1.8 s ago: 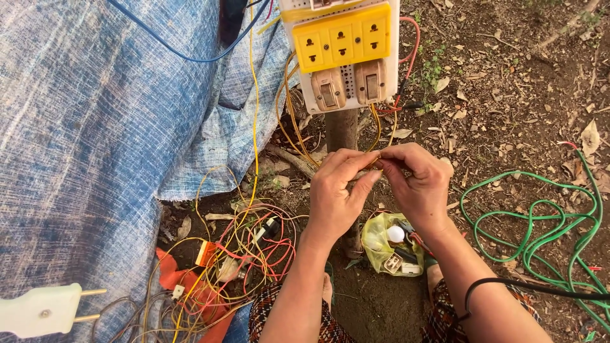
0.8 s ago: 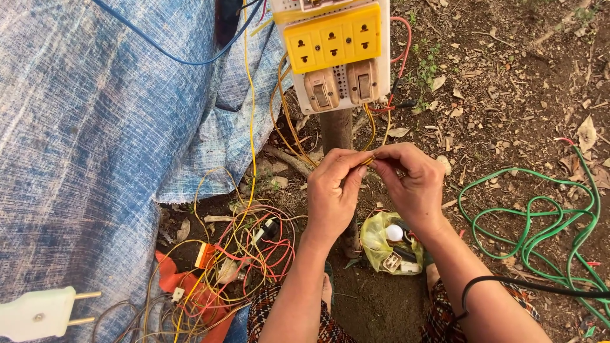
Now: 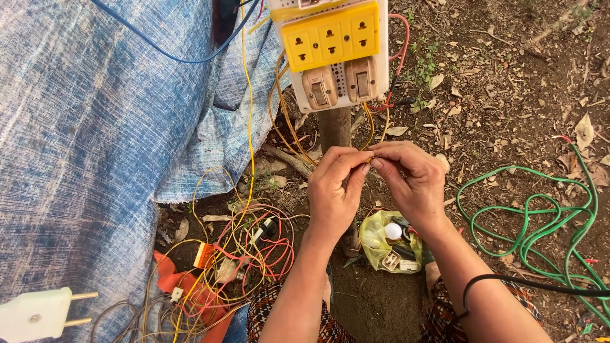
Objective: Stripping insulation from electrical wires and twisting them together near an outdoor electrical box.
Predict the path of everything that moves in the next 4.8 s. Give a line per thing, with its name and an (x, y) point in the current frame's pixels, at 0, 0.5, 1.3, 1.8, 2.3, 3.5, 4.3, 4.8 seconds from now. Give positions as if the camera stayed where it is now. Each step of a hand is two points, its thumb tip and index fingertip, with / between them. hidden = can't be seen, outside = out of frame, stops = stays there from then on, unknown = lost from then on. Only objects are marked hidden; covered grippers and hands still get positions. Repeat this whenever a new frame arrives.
yellow switchboard lead wires: (365, 160) (366, 159) (367, 160) (368, 162) (346, 168) stops
left hand: (365, 163)/(373, 156) (366, 160)/(374, 155) (371, 165)/(379, 161) (352, 157)/(354, 146) (314, 166)/(313, 160) (377, 178)/(378, 185) (380, 177)/(385, 171) (386, 179)/(387, 173)
right hand: (375, 156)/(373, 157) (375, 161)/(376, 155) (386, 161)/(376, 164) (392, 153)/(394, 157) (402, 164)/(401, 164) (388, 181)/(386, 179) (392, 182)/(395, 181) (394, 186)/(395, 181)

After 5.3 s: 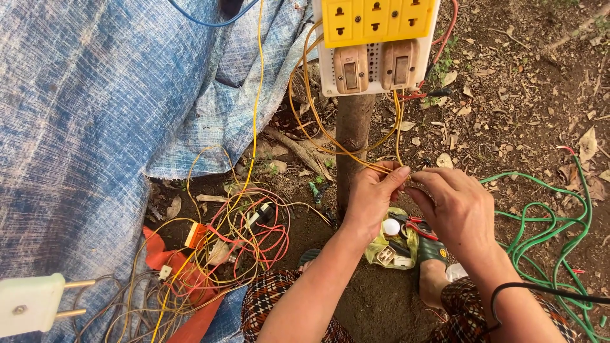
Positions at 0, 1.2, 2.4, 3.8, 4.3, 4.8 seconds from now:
yellow switchboard lead wires: (365, 164) (374, 182) (326, 167) (328, 153) (344, 152) (344, 152)
left hand: (406, 175)/(406, 171) (374, 184)/(380, 168) (382, 195)/(383, 191) (381, 195)/(392, 175) unknown
right hand: (412, 188)/(418, 176) (405, 191)/(405, 189) (402, 209)/(402, 188) (433, 205)/(428, 169) (318, 256)/(317, 258) (591, 243)/(605, 235)

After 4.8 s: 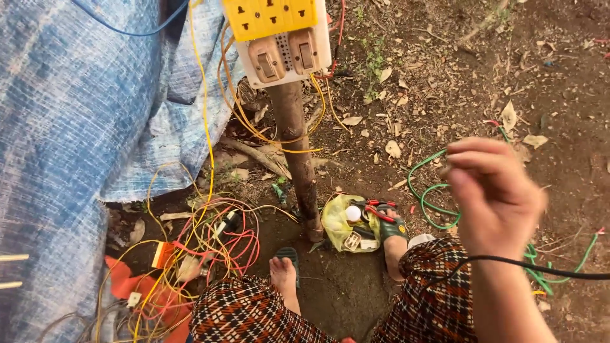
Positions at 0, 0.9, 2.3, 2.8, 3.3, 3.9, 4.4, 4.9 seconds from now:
loose pale yellow wire piece: (274, 207) (274, 207) (274, 207) (274, 207) (296, 204) (339, 193) (355, 193) (364, 167)
left hand: (287, 257)/(281, 257) (305, 248)/(301, 238) (244, 288)/(244, 279) (269, 211)/(264, 194) (276, 207)/(274, 210) (317, 212)/(323, 202) (364, 172)/(370, 165) (363, 177)/(365, 170)
right hand: (479, 165)/(483, 154) (383, 159)/(382, 150) (401, 174)/(396, 159) (405, 188)/(401, 174) (397, 194)/(394, 178) (368, 172)/(358, 175) (356, 186)/(349, 182) (370, 179)/(367, 166)

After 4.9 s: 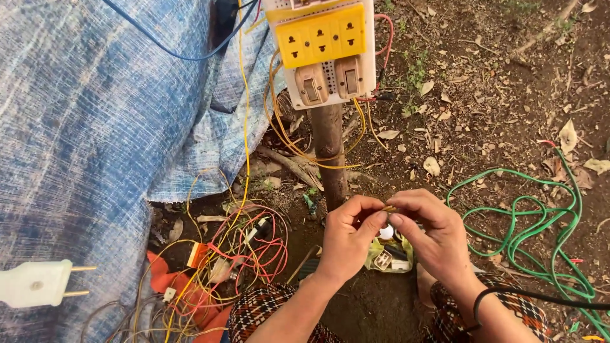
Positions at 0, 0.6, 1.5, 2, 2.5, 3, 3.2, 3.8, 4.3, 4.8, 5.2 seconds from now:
loose pale yellow wire piece: (386, 210) (369, 206) (348, 194) (355, 212) (351, 222) (375, 216) (384, 225) (382, 213) (341, 196) (339, 200) (340, 204)
red and black pliers: (404, 224) (404, 224) (422, 209) (519, 175) (429, 218) (407, 236) (408, 241) (395, 255) (366, 245) (371, 235) (400, 235)
left hand: (385, 218)/(387, 211) (374, 221)/(374, 209) (351, 215)/(353, 211) (360, 217)/(366, 213) (356, 229)/(360, 223) (373, 234)/(378, 225) (382, 236)/(383, 233) (372, 218)/(379, 217) (340, 205)/(344, 204) (340, 207)/(345, 205) (350, 212)/(354, 207)
right hand: (391, 220)/(389, 206) (404, 173)/(409, 168) (431, 212)/(433, 217) (493, 232)/(499, 233) (430, 283)/(403, 222) (405, 252)/(406, 236) (408, 252)/(407, 229) (416, 291)/(407, 289) (384, 262)/(385, 256) (365, 266)/(373, 240) (394, 272)/(393, 252)

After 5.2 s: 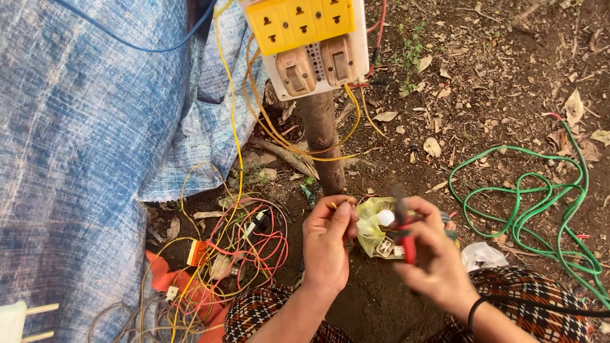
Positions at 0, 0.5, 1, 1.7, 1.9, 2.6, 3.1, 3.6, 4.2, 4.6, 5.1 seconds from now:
loose pale yellow wire piece: (335, 205) (364, 210) (360, 228) (356, 245) (356, 246) (356, 268) (370, 242) (364, 245) (366, 267) (362, 267) (358, 270)
red and black pliers: (403, 229) (402, 221) (397, 232) (398, 249) (400, 250) (395, 254) (399, 242) (397, 244) (398, 258) (395, 261) (391, 263)
left hand: (348, 209)/(352, 203) (364, 217)/(368, 209) (380, 233)/(380, 226) (377, 255)/(380, 240) (376, 254)/(378, 243) (362, 261)/(367, 261) (374, 252)/(377, 234) (373, 251)/(380, 241) (373, 268)/(372, 266) (370, 267)/(368, 267) (393, 288)/(366, 279)
right hand: (397, 269)/(396, 248) (403, 242)/(395, 221) (405, 250)/(392, 230) (407, 252)/(394, 236) (399, 255)/(390, 233) (409, 259)/(391, 241) (416, 257)/(402, 246) (410, 248)/(396, 238) (403, 263)/(393, 245) (405, 261)/(400, 251) (396, 270)/(401, 266)

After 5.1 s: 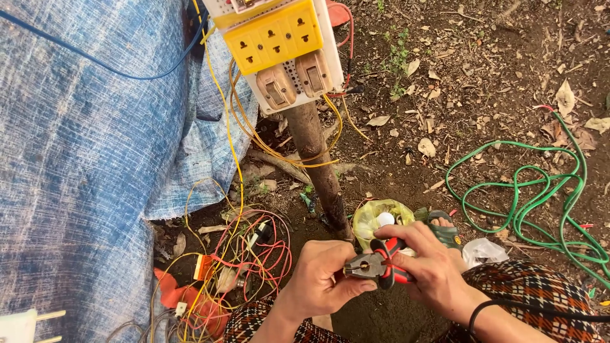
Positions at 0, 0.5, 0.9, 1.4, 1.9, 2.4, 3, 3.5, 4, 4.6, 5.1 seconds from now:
loose pale yellow wire piece: (343, 272) (342, 258) (339, 265) (353, 247) (341, 260) (338, 275) (335, 276) (338, 266) (341, 277) (342, 272) (345, 264)
red and black pliers: (381, 264) (376, 259) (375, 262) (387, 244) (380, 253) (379, 264) (377, 266) (380, 255) (381, 255) (382, 244) (385, 239)
left hand: (375, 286)/(351, 279) (378, 261)/(370, 260) (377, 262)/(362, 273) (360, 253)/(371, 250) (344, 268)/(360, 254) (345, 279)/(353, 275) (345, 276)/(357, 271) (365, 271)/(360, 254) (372, 270)/(359, 269) (367, 258)/(356, 258) (365, 249)/(353, 256)
right hand: (387, 270)/(391, 266) (376, 291)/(369, 282) (384, 304)/(361, 290) (399, 261)/(386, 240) (388, 258)/(387, 242) (392, 263)/(384, 250) (387, 269)/(385, 257) (397, 263)/(387, 249) (388, 262)/(382, 246) (399, 249)/(385, 235) (397, 242)/(394, 231)

